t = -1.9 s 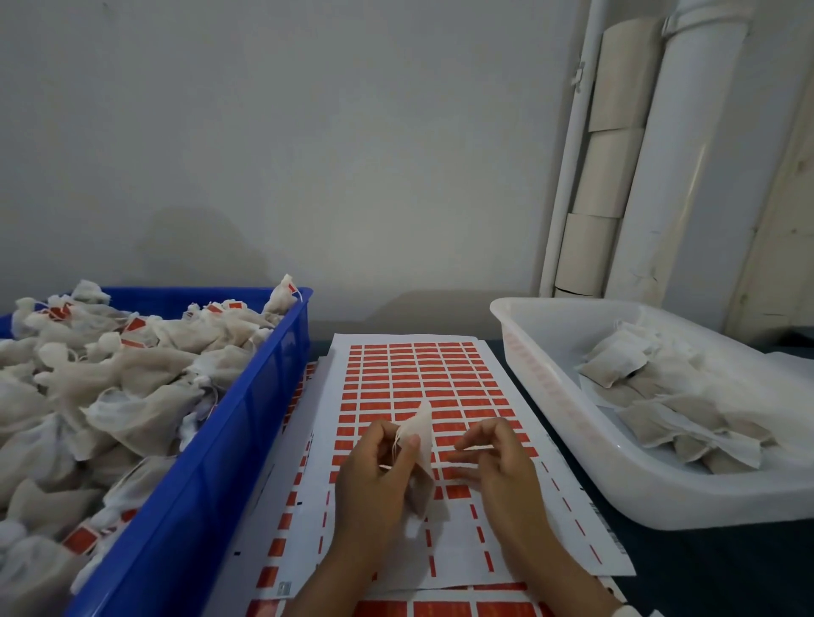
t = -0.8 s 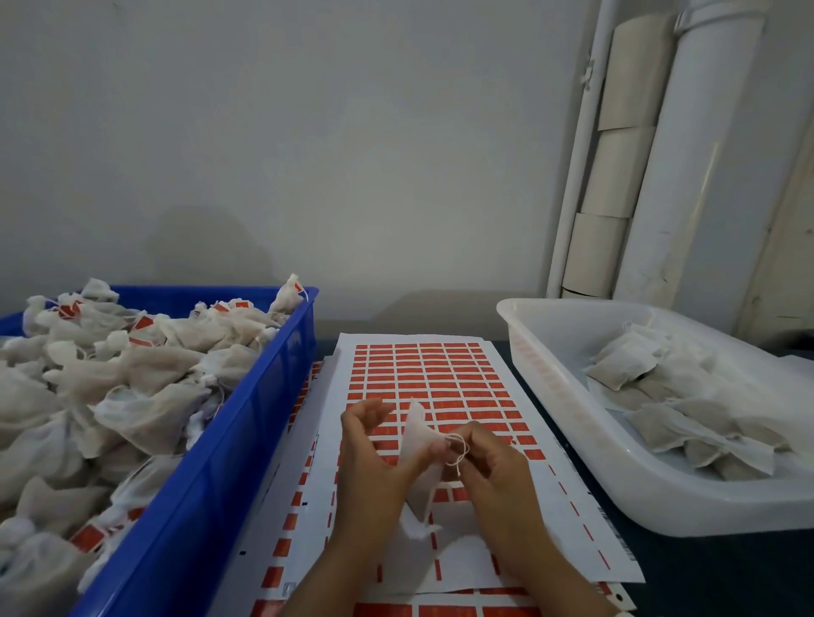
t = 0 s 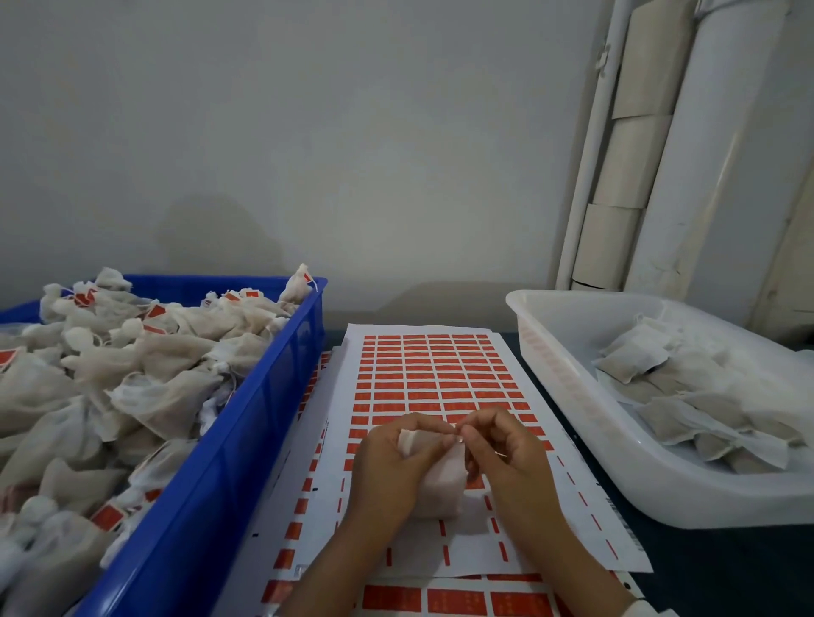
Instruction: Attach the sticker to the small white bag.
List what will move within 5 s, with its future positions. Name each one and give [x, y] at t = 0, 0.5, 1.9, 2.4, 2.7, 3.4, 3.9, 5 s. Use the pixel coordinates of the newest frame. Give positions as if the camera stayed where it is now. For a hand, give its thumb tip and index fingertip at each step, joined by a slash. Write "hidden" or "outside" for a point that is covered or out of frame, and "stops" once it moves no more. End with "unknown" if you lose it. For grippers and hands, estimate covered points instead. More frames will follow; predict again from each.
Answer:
small white drawstring bag: [439, 473] [440, 474] [427, 462] [437, 455] [437, 462] [433, 468] [425, 461] [445, 469]
left hand: [453, 431]/[447, 423] [453, 431]/[442, 422] [439, 424]/[434, 422] [465, 451]/[450, 439] [445, 432]/[447, 439] [432, 426]/[446, 434] [437, 423]/[446, 425] [443, 439]/[448, 416]
right hand: [461, 424]/[456, 429] [457, 437]/[454, 437] [451, 437]/[446, 434] [473, 430]/[469, 427] [474, 433]/[471, 437] [447, 449]/[443, 437] [444, 452]/[438, 431] [450, 448]/[445, 457]

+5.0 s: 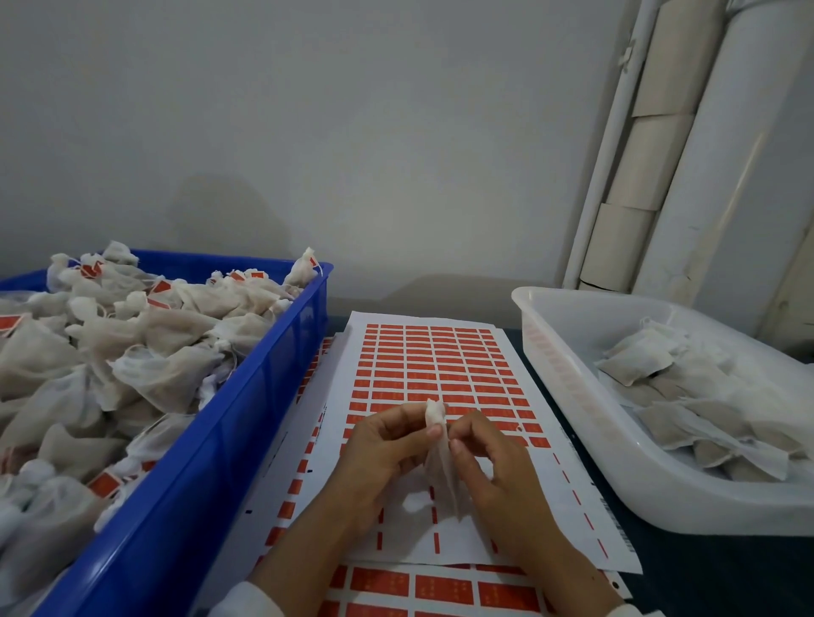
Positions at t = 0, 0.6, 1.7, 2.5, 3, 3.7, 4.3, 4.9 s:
small white drawstring bag: [440, 458] [439, 461] [444, 458] [446, 463] [446, 464] [439, 471] [443, 475] [450, 473]
left hand: [440, 428]/[446, 406] [440, 423]/[440, 414] [456, 426]/[444, 409] [461, 435]/[453, 413] [458, 427]/[444, 413] [444, 427]/[438, 419] [442, 432]/[432, 424] [450, 436]/[445, 424]
right hand: [447, 437]/[441, 446] [452, 431]/[453, 436] [454, 434]/[443, 429] [451, 432]/[458, 430] [465, 424]/[456, 396] [441, 441]/[440, 424] [442, 434]/[437, 427] [461, 431]/[455, 434]

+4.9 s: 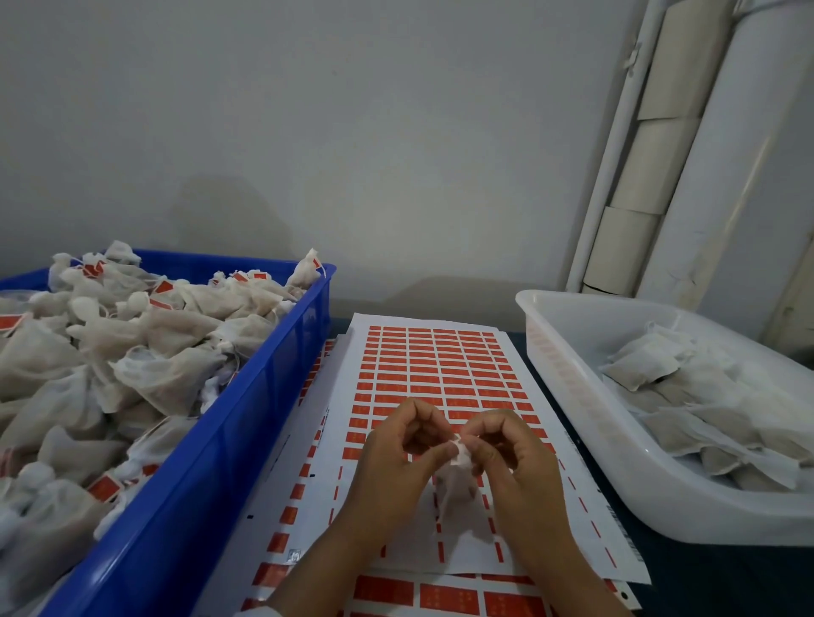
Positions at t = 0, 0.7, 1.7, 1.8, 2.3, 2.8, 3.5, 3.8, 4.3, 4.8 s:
small white drawstring bag: [455, 480] [463, 478] [438, 474] [435, 473] [426, 476] [431, 481] [412, 426] [346, 406] [356, 414] [363, 418]
left hand: [455, 442]/[451, 429] [482, 458]/[474, 440] [450, 421]/[447, 434] [446, 417]/[444, 431] [436, 418]/[440, 433] [447, 429]/[452, 436] [417, 410]/[417, 437] [362, 405]/[360, 421] [368, 415]/[366, 426] [379, 421]/[378, 425]
right hand: [466, 436]/[461, 440] [478, 427]/[476, 423] [468, 441]/[477, 445] [471, 436]/[481, 443] [480, 429]/[487, 430] [442, 452]/[441, 449] [443, 443]/[443, 450] [428, 471]/[439, 438] [418, 463]/[424, 442] [419, 454]/[420, 443]

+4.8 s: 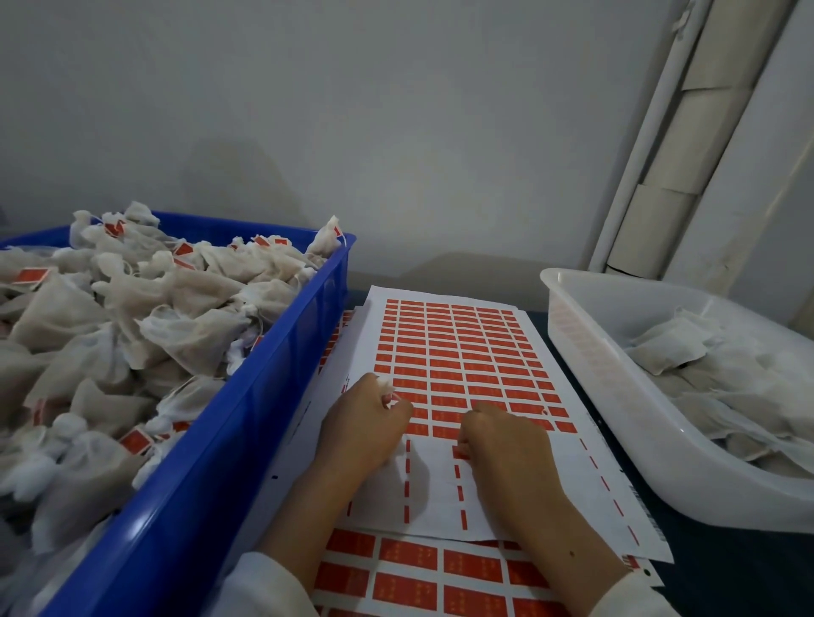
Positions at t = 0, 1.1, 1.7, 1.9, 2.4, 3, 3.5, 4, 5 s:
small white drawstring bag: [385, 388] [399, 399] [410, 401] [410, 402] [411, 404] [410, 407] [386, 396] [347, 385] [355, 422]
red sticker: [397, 421] [397, 421] [397, 421] [397, 421] [397, 421] [397, 421] [397, 421] [397, 421] [407, 393]
left hand: [401, 392]/[400, 395] [411, 396]/[414, 393] [423, 414]/[419, 403] [420, 413]/[414, 399] [419, 412]/[415, 402] [415, 413]/[408, 401] [398, 407]/[390, 397] [379, 409]/[352, 384] [402, 396]/[375, 383]
right hand: [441, 426]/[441, 416] [442, 431]/[449, 423] [448, 430]/[452, 425] [451, 427]/[452, 419] [449, 431]/[451, 421] [456, 447]/[444, 439] [471, 436]/[465, 439] [495, 459]/[493, 435] [442, 447]/[460, 388]

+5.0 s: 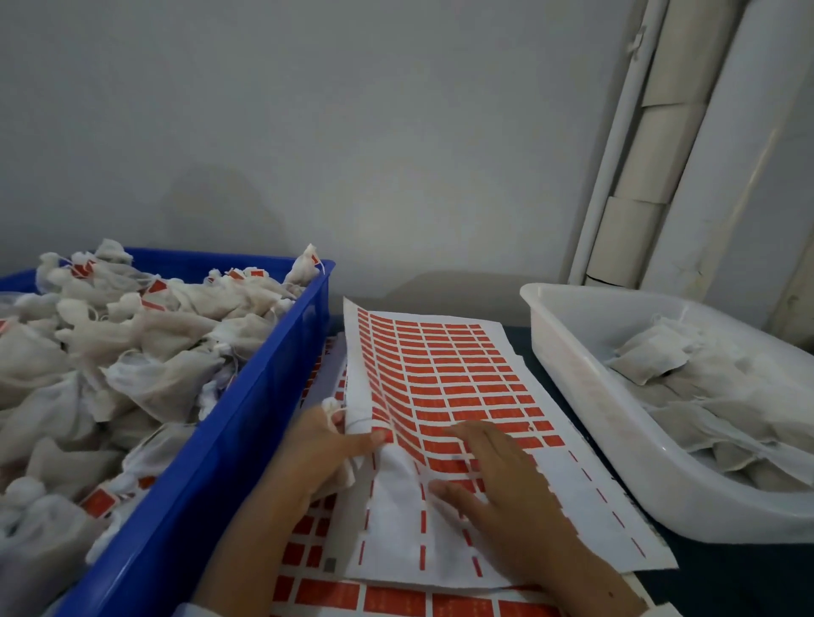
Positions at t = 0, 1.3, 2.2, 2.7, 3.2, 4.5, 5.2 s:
small white drawstring bag: [337, 458] [361, 417] [340, 421] [389, 474] [432, 484] [439, 486] [440, 488]
red sticker: [380, 435] [391, 431] [450, 424] [478, 417] [486, 405] [469, 426] [467, 428]
left hand: [385, 427]/[357, 416] [387, 426]/[366, 404] [360, 403]/[331, 394] [400, 398]/[409, 420] [448, 417]/[451, 433] stops
right hand: [426, 481]/[444, 416] [394, 420]/[397, 428] [456, 423]/[442, 425] [490, 415]/[483, 407] [493, 410]/[493, 409] [475, 423]/[471, 435] [472, 424]/[473, 431]

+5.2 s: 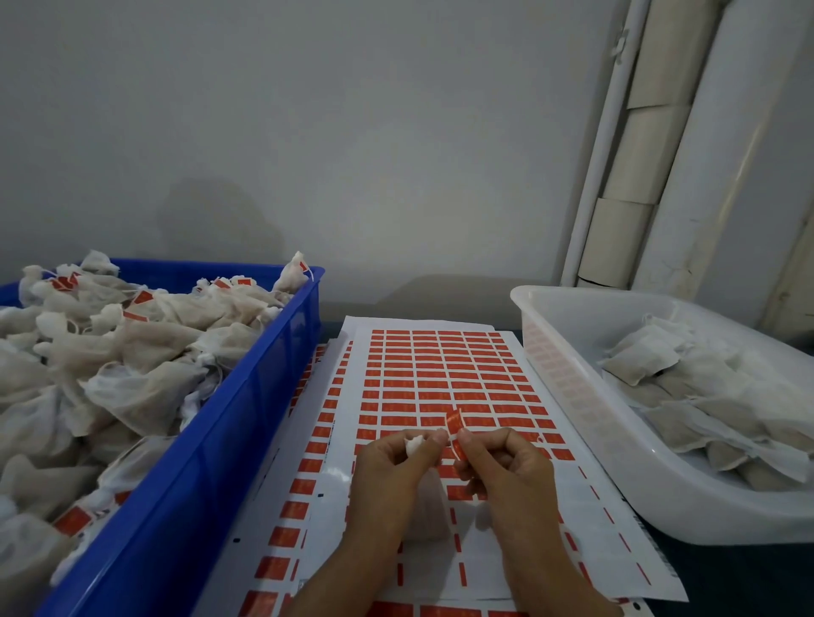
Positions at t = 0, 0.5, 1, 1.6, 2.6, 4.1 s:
left hand: [439, 424]/[439, 435] [440, 424]/[435, 431] [439, 421]/[435, 430] [437, 424]/[431, 436] [435, 425]/[431, 438] [420, 420]/[429, 423]
right hand: [461, 429]/[462, 436] [494, 414]/[498, 408] [477, 416]/[465, 429] [475, 418]/[470, 434] [455, 432]/[453, 435] [463, 437]/[462, 432]

